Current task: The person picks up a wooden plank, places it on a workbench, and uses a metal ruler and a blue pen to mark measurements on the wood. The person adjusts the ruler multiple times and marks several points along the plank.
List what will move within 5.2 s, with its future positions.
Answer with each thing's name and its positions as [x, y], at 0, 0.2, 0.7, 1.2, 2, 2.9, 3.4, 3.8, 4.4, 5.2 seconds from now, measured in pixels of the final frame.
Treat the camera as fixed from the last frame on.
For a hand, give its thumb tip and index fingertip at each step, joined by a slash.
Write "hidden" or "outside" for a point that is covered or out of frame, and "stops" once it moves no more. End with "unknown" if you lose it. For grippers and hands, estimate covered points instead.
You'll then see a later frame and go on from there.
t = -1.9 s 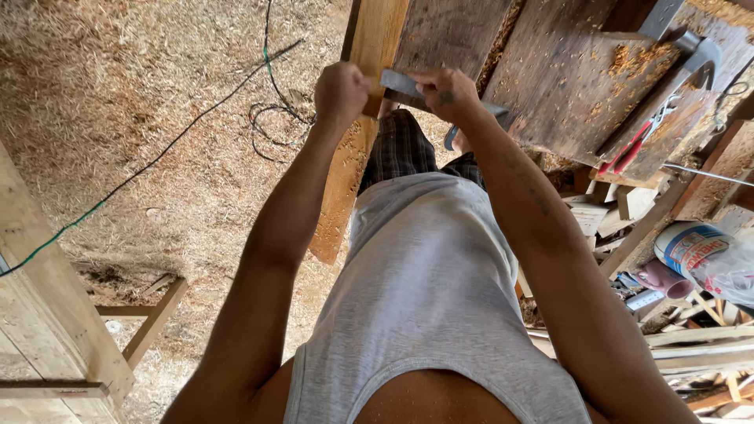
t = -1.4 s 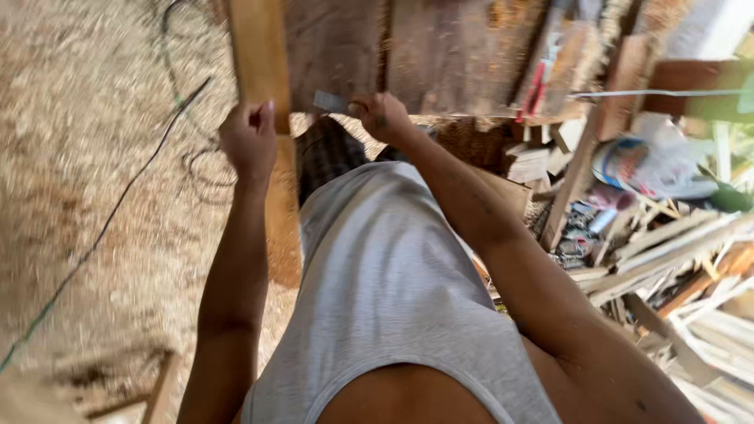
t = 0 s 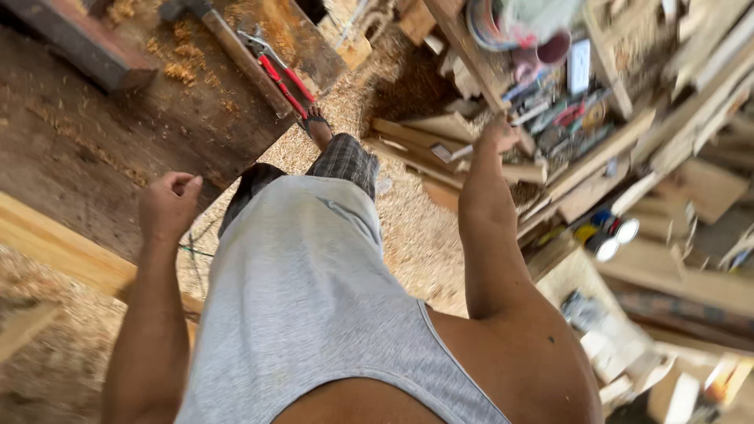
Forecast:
metal try square ruler: [485, 146] [491, 129] [481, 156] [231, 168] [167, 221] [145, 248] stops
blue pen: hidden hidden [523, 132] [177, 158] [111, 332] [112, 297] [122, 291] [96, 314] [101, 293] [92, 297]
left hand: [200, 178]/[190, 176] [192, 193]/[183, 194] [188, 216]/[184, 218] [158, 220]/[125, 195] [90, 322]/[99, 304] [105, 287]/[106, 279] [123, 288]/[113, 279] [72, 309]/[96, 284] [94, 279]/[107, 278] [85, 284]/[96, 283]
right hand: [507, 110]/[503, 116] [493, 103]/[505, 105] [475, 104]/[483, 109] [230, 171]/[219, 165] [143, 242]/[162, 228] [136, 252]/[139, 250] stops

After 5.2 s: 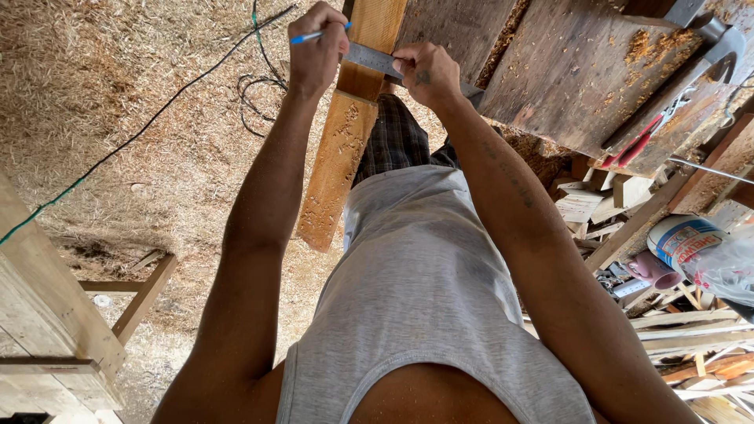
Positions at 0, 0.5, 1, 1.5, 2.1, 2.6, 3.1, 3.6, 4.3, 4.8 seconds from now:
metal try square ruler: [406, 71] [435, 78] [433, 76] [441, 77] [442, 78] [440, 77] [443, 77] [435, 106] [416, 82] [411, 72]
blue pen: [320, 33] [353, 76] [368, 94] [353, 82] [356, 84] [362, 84] [349, 74] [308, 50] [325, 52] [324, 49]
left hand: [336, 17]/[344, 31] [370, 65]/[370, 63] [377, 93]/[379, 81] [373, 72]/[372, 60] [371, 71]/[367, 58] [377, 72]/[375, 59] [369, 58]/[369, 52] [322, 31]/[324, 29] [364, 59]/[344, 45] [359, 57]/[347, 49]
right hand: [396, 61]/[392, 57] [429, 72]/[417, 61] [426, 71]/[414, 59] [413, 61]/[400, 47] [414, 61]/[398, 45] [415, 61]/[398, 47] [415, 63]/[403, 57] [407, 93]/[412, 95] [388, 66]/[397, 70] [382, 58]/[395, 54]

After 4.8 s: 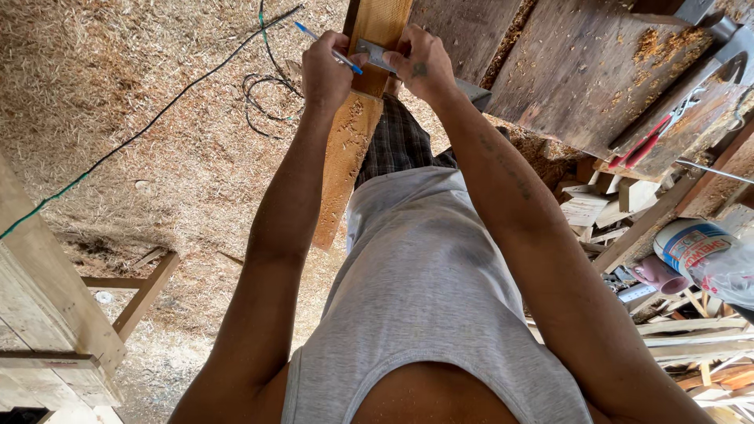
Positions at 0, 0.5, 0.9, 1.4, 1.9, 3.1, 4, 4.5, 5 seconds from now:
metal try square ruler: [415, 71] [416, 69] [419, 71] [417, 71] [420, 72] [576, 93] [670, 110] outside outside
blue pen: [329, 48] [328, 47] [329, 46] [329, 43] [329, 41] [415, 38] [678, 69] stops
dark saw fence with slotted arms: [683, 11] [683, 11] [683, 11] [683, 11] [683, 11] [683, 11] [683, 11] outside outside
left hand: [363, 56]/[351, 48] [364, 56]/[346, 51] [365, 57]/[346, 48] [365, 57]/[346, 49] [365, 57]/[345, 50] [440, 48]/[438, 33] [650, 144]/[635, 113] outside outside
right hand: [386, 56]/[399, 53] [397, 61]/[401, 61] [401, 62]/[401, 60] [411, 69]/[421, 75] [430, 78]/[446, 82] [578, 121]/[561, 133] [614, 147]/[600, 147] [617, 20]/outside [625, 1]/outside

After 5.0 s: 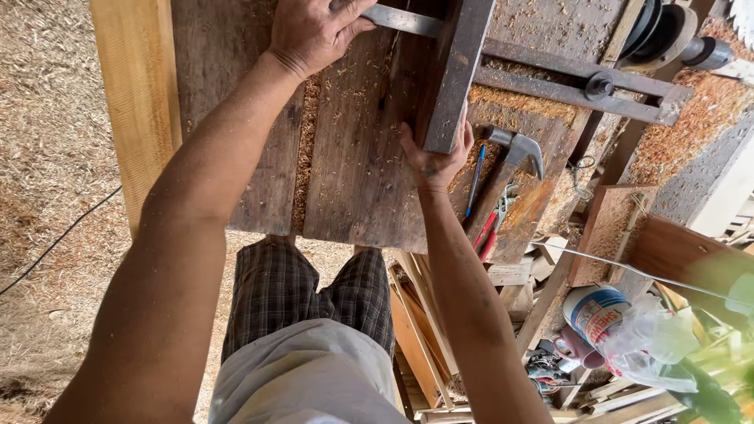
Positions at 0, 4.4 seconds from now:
metal try square ruler: [365, 13] outside
dark saw fence with slotted arms: [462, 41] [475, 1]
left hand: [367, 30]/outside outside

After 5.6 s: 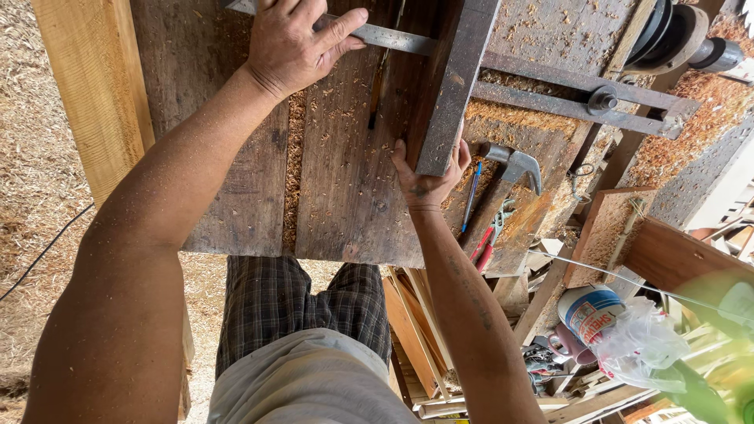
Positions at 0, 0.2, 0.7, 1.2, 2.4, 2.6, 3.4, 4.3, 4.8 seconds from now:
metal try square ruler: [342, 28] [342, 30] [342, 16] [505, 70] [485, 94] stops
dark saw fence with slotted arms: [464, 47] [464, 47] [470, 40] [464, 11] outside stops
left hand: [344, 51]/[353, 21] [344, 51]/[353, 20] [360, 39]/outside [490, 141]/[504, 116] [521, 85]/[499, 61] [517, 82]/[495, 64] [511, 75]/[493, 65] [511, 75]/[498, 68] [503, 70]/[494, 65]
right hand: [397, 145]/[425, 132] [396, 145]/[423, 131] [402, 141]/[453, 117] [402, 146]/[446, 116] [585, 93]/[583, 104] [587, 90]/[576, 118] [592, 75]/[594, 99] outside outside

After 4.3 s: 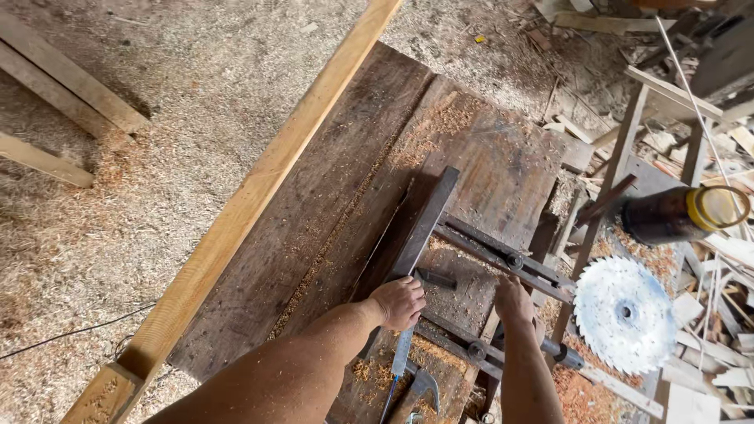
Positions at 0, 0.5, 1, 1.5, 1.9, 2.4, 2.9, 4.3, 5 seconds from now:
right hand: [502, 283]/[503, 274] [505, 282]/[508, 286] [505, 273]/[529, 269] [508, 264]/[529, 261] [512, 258]/[520, 264] [512, 253]/[521, 272] [512, 250]/[520, 270] [528, 279]/[519, 300] [480, 336]/[485, 361]

